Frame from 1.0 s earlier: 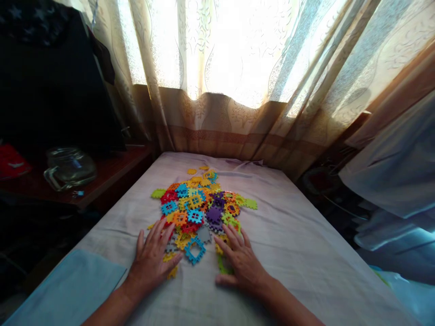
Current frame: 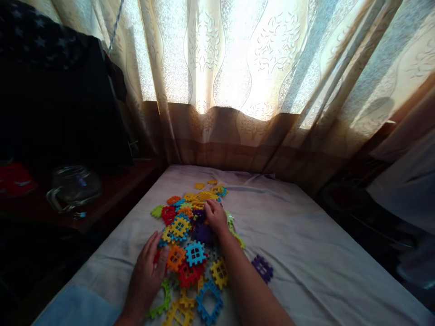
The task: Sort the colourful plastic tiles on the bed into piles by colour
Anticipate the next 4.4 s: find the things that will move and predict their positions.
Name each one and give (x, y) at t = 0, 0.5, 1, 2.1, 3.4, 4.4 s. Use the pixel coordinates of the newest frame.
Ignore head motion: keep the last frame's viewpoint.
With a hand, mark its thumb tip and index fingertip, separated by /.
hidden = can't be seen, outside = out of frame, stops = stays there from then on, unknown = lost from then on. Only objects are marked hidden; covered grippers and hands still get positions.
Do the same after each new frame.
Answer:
pile of colourful plastic tiles: (192, 244) (195, 246) (197, 245) (193, 252) (187, 237) (191, 244)
left hand: (164, 249)/(162, 234) (159, 249)/(157, 235) (155, 251)/(155, 237) (157, 245)/(154, 230) (157, 227)/(152, 213) unknown
right hand: (204, 204)/(204, 201) (212, 189)/(215, 187) (206, 180)/(212, 178) (199, 258)/(183, 250) (227, 241)/(231, 229) (213, 230)/(214, 210)

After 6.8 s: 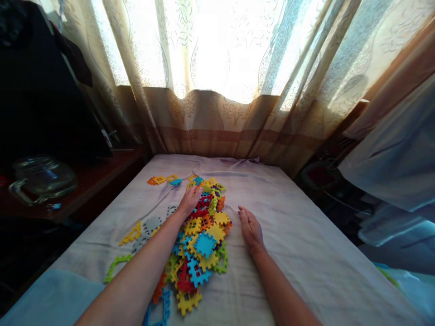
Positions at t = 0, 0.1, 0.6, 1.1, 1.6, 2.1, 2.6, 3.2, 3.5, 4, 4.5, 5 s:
pile of colourful plastic tiles: (197, 235) (191, 238) (194, 235) (202, 229) (202, 229) (202, 229) (202, 229) (202, 229) (202, 230) (197, 238) (194, 236) (198, 216)
blue open frame tile: (158, 310) (158, 310) (158, 310) (158, 310) (158, 310) (158, 310) (158, 310) (158, 310) (158, 310) (158, 310) outside hidden
solid blue tile: (205, 244) (205, 244) (205, 244) (205, 244) (205, 244) (205, 244) (205, 244) (205, 244) (205, 244) (205, 244) (216, 253) (197, 238)
left hand: (199, 193)/(197, 188) (182, 195)/(180, 191) (170, 220)/(167, 211) (139, 193)/(137, 190) (132, 191)/(131, 193) (159, 185)/(159, 184) (172, 179)/(160, 172) (194, 190)/(193, 182) (192, 180)/(188, 178) (158, 228)/(154, 212) outside/(158, 260) (187, 246)/(175, 219)
right hand: (242, 212)/(236, 208) (241, 212)/(236, 208) (241, 212)/(236, 209) (264, 195)/(266, 191) (269, 191)/(271, 192) (245, 189)/(245, 185) (240, 188)/(241, 186) (241, 187)/(241, 187) (241, 187)/(241, 187) (239, 191)/(239, 187) outside/(188, 265) (213, 228)/(218, 210)

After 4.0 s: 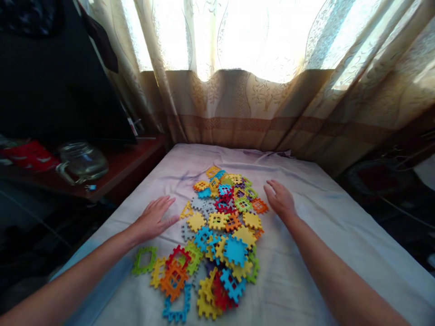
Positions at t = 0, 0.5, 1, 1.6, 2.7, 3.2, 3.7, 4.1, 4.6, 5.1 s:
pile of colourful plastic tiles: (216, 231) (213, 230) (217, 211) (215, 211) (225, 219) stops
solid blue tile: (235, 250) (238, 253) (218, 234) (200, 217) stops
left hand: (178, 216)/(175, 200) (174, 314)/(177, 247) (206, 239)/(195, 210) (215, 265)/(207, 223) (189, 232)/(189, 216) (184, 245)/(185, 230) (197, 259)/(199, 240) (191, 254)/(196, 240) (188, 251)/(196, 237) (194, 257)/(196, 239)
right hand: (266, 187)/(265, 182) (205, 323)/(207, 260) (235, 225)/(241, 206) (230, 210)/(235, 200) (265, 259)/(255, 255) (236, 255)/(232, 236) (233, 255)/(225, 237) (251, 250)/(241, 234) (239, 249)/(237, 237) (252, 241)/(245, 234)

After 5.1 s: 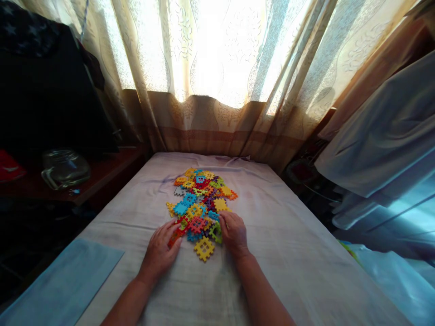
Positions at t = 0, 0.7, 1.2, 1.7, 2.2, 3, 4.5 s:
blue window tile: (214, 216) (253, 213) stops
blue lattice tile: (194, 236) (194, 236) (194, 236) (194, 236) (193, 231) (261, 217) (258, 220)
left hand: (179, 237)/(180, 225) (179, 238)/(181, 227) (182, 239)/(185, 226) (184, 244)/(188, 226) (180, 239)/(182, 224) (185, 244)/(188, 231) (181, 238)/(186, 232)
right hand: (220, 216)/(217, 214) (258, 215)/(254, 214) (233, 221)/(223, 222) (201, 233)/(195, 225) (196, 238)/(194, 235) (264, 212)/(259, 212) (202, 219)/(199, 210)

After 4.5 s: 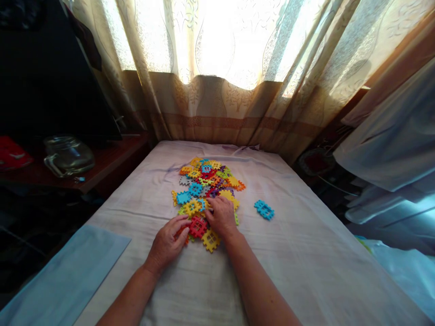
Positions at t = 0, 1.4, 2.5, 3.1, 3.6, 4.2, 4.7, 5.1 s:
blue open frame tile: (203, 206) (203, 209) (252, 190) (267, 204) stops
solid blue tile: (184, 197) (184, 197) (184, 197) (184, 197) (184, 197) (179, 199) (179, 198) (190, 189)
left hand: (186, 229)/(191, 223) (186, 229)/(191, 224) (186, 229)/(191, 225) (185, 228)/(189, 223) (180, 224)/(185, 221) (169, 215)/(173, 211) stops
right hand: (207, 210)/(204, 201) (202, 214)/(202, 203) (252, 196)/(255, 190) (269, 204)/(271, 201) (246, 198)/(245, 192) (176, 204)/(180, 198) (178, 203)/(183, 203) (191, 193)/(192, 196)

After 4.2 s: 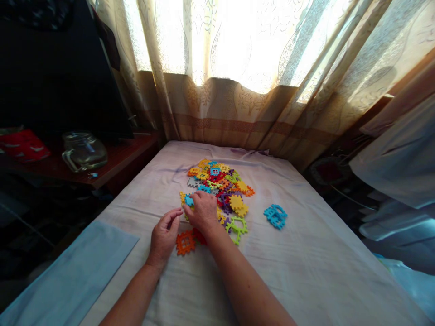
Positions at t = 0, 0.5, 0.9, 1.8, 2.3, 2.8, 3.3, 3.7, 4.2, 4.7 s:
solid blue tile: (189, 200) (189, 199) (201, 192) (282, 210) stops
blue window tile: (204, 189) (204, 189) (204, 189) (204, 189) (204, 189) (202, 191) (270, 197) (279, 209) stops
left hand: (179, 216)/(182, 212) (178, 217)/(182, 213) (179, 217)/(181, 213) (180, 216)/(183, 212) (181, 204)/(183, 201) (182, 204)/(184, 201) (183, 204)/(184, 201) (183, 205)/(183, 201) (181, 204)/(182, 200) (178, 202)/(179, 200)
right hand: (185, 205)/(189, 199) (187, 204)/(191, 204) (200, 195)/(201, 198) (288, 210)/(291, 210) (223, 201)/(220, 197) (204, 197)/(202, 193) (266, 201)/(269, 197) (279, 213)/(285, 213) (248, 200)/(246, 197) (210, 172)/(214, 164)

